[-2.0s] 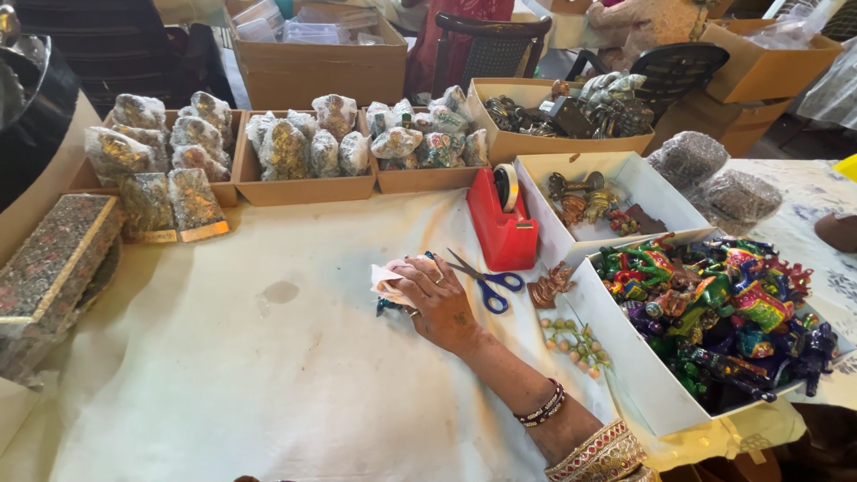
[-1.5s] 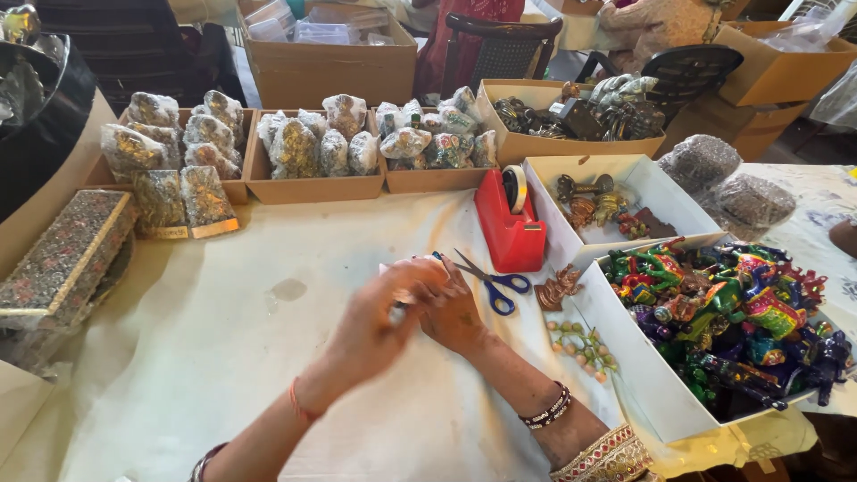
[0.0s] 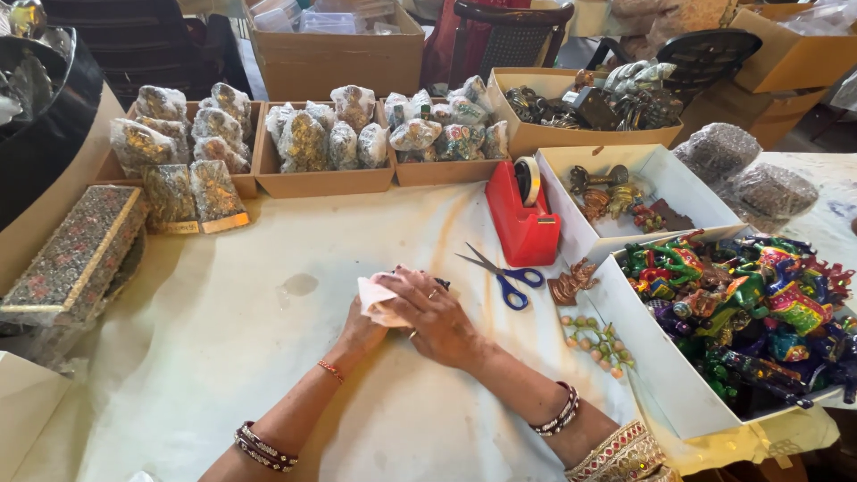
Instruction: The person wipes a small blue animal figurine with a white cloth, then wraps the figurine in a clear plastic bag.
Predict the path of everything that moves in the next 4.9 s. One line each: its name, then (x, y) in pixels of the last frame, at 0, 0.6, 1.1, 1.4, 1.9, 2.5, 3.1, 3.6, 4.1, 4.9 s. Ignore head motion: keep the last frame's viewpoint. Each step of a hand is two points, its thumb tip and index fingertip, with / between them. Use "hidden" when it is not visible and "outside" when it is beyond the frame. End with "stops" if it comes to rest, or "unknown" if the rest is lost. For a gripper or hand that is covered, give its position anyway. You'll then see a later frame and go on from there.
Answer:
white cloth: (382, 297) (408, 281) (424, 272) (395, 294) (402, 287) (410, 279) (424, 279) (407, 280) (387, 301) (408, 279)
left hand: (398, 302)/(400, 291) (399, 291)/(400, 295) (405, 285)/(407, 285) (399, 298)/(404, 286) (404, 294)/(407, 286) (405, 288)/(408, 283) (408, 288)/(406, 288) (406, 292)/(405, 286) (408, 304)/(405, 291) (408, 295)/(407, 290)
right hand: (415, 321)/(381, 289) (420, 302)/(411, 270) (435, 287)/(433, 264) (421, 310)/(393, 287) (423, 311)/(411, 279) (431, 303)/(418, 271) (434, 292)/(431, 271) (430, 302)/(416, 274) (420, 313)/(395, 288) (433, 303)/(411, 277)

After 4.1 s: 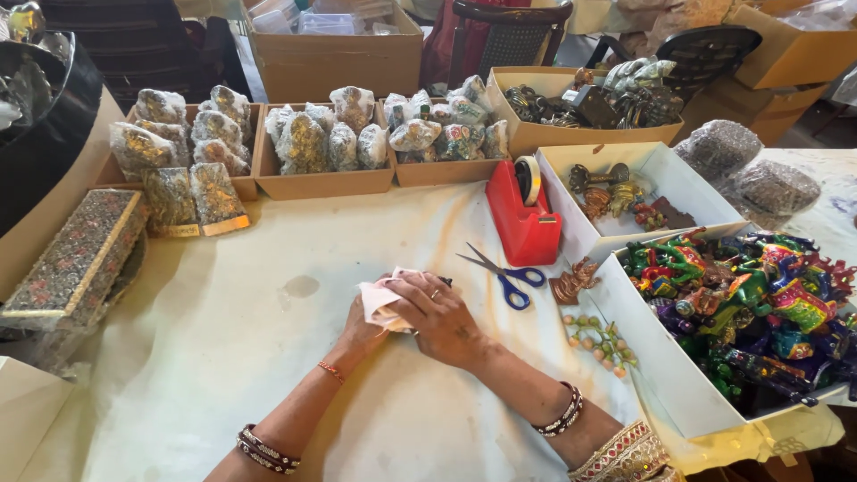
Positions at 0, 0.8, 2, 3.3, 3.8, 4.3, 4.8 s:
white cloth: (383, 301) (404, 279) (416, 274) (422, 275) (424, 274) (405, 279) (394, 290)
right hand: (416, 313)/(391, 288) (430, 303)/(407, 277) (430, 293)/(425, 271) (435, 293)/(427, 267) (435, 288)/(430, 268) (427, 302)/(416, 278) (426, 310)/(395, 286)

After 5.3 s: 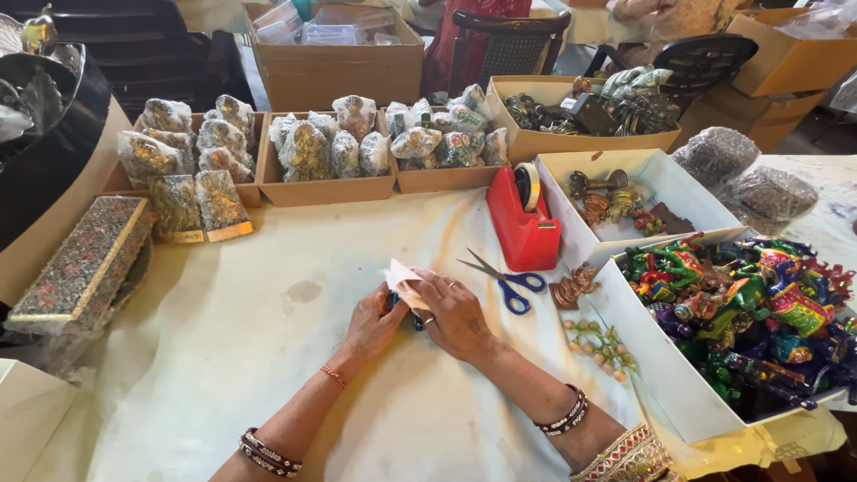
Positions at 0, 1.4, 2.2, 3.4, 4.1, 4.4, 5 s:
white cloth: (404, 284) (424, 276) (404, 285) (395, 293) (421, 277) (402, 285) (394, 292)
right hand: (421, 305)/(413, 276) (438, 294)/(431, 270) (425, 308)/(411, 280) (420, 312)/(401, 284) (431, 293)/(429, 275) (423, 307)/(410, 280) (423, 313)/(401, 283)

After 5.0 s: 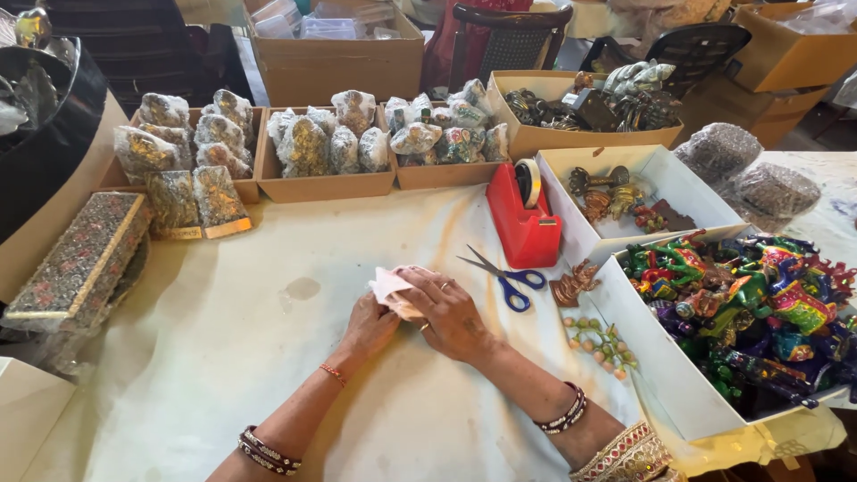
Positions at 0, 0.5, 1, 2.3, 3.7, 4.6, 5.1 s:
small blue animal figurine: (407, 303) (407, 302) (408, 302) (401, 289) (431, 345) (439, 297) (415, 304)
white cloth: (392, 291) (393, 291) (393, 291) (424, 280) (432, 270) (482, 245) (416, 284)
left hand: (403, 303)/(400, 300) (404, 303)/(403, 300) (405, 302)/(403, 295) (399, 285)/(400, 267) (409, 336)/(427, 301) (423, 317)/(417, 299) (411, 301)/(402, 309)
right hand: (421, 312)/(400, 282) (424, 312)/(402, 282) (423, 312)/(403, 282) (417, 304)/(426, 271) (430, 282)/(431, 269) (486, 246)/(484, 237) (423, 295)/(417, 280)

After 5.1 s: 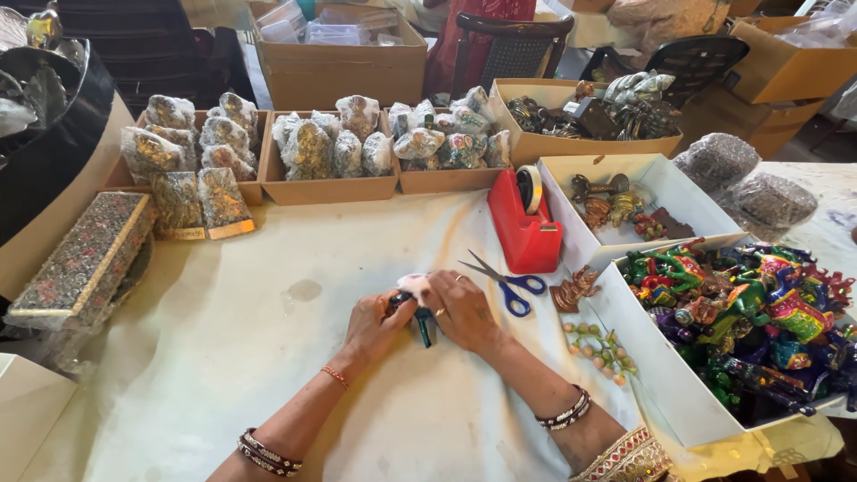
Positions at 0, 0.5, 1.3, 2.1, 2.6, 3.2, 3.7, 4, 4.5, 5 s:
white cloth: (416, 288) (397, 296) (424, 276) (413, 275) (442, 269) (401, 288) (405, 293) (424, 275) (401, 291) (420, 280)
left hand: (411, 305)/(402, 313) (405, 308)/(400, 308) (403, 295)/(398, 307) (409, 304)/(396, 310) (420, 316)/(407, 306) (409, 315)/(398, 294) (426, 331)/(416, 310) (426, 324)/(421, 290) (420, 323)/(409, 319) (426, 325)/(419, 302)
right hand: (424, 299)/(418, 284) (411, 309)/(404, 295) (428, 287)/(428, 272) (427, 293)/(422, 281) (449, 265)/(446, 281) (410, 309)/(402, 293) (428, 307)/(420, 291) (435, 287)/(427, 273) (421, 312)/(407, 288) (435, 295)/(432, 280)

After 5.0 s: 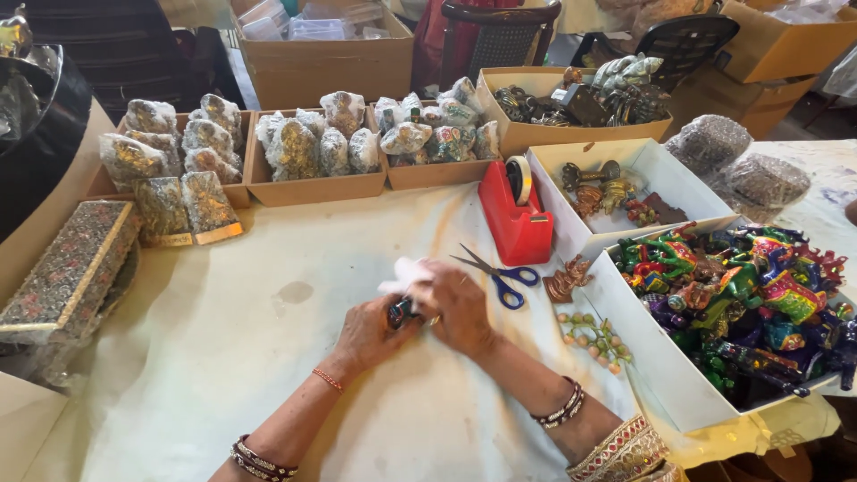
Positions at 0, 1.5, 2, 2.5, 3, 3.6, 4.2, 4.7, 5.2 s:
small blue animal figurine: (403, 309) (408, 305) (404, 303) (411, 295) (401, 302) (413, 295) (406, 298) stops
white cloth: (408, 277) (385, 301) (418, 267) (426, 261) (402, 278) (431, 260) (406, 276) stops
left hand: (417, 321)/(409, 298) (413, 324)/(400, 314) (413, 319)/(408, 283) (415, 316)/(413, 279) (412, 319)/(400, 311) (412, 312)/(409, 286) (414, 316)/(396, 316) (404, 316)/(394, 306) (400, 314)/(398, 299)
right hand: (424, 291)/(421, 276) (404, 315)/(397, 290) (429, 279)/(432, 262) (436, 273)/(431, 264) (418, 297)/(401, 276) (437, 267)/(444, 264) (416, 291)/(413, 274) (403, 313)/(406, 272) (401, 310)/(408, 272)

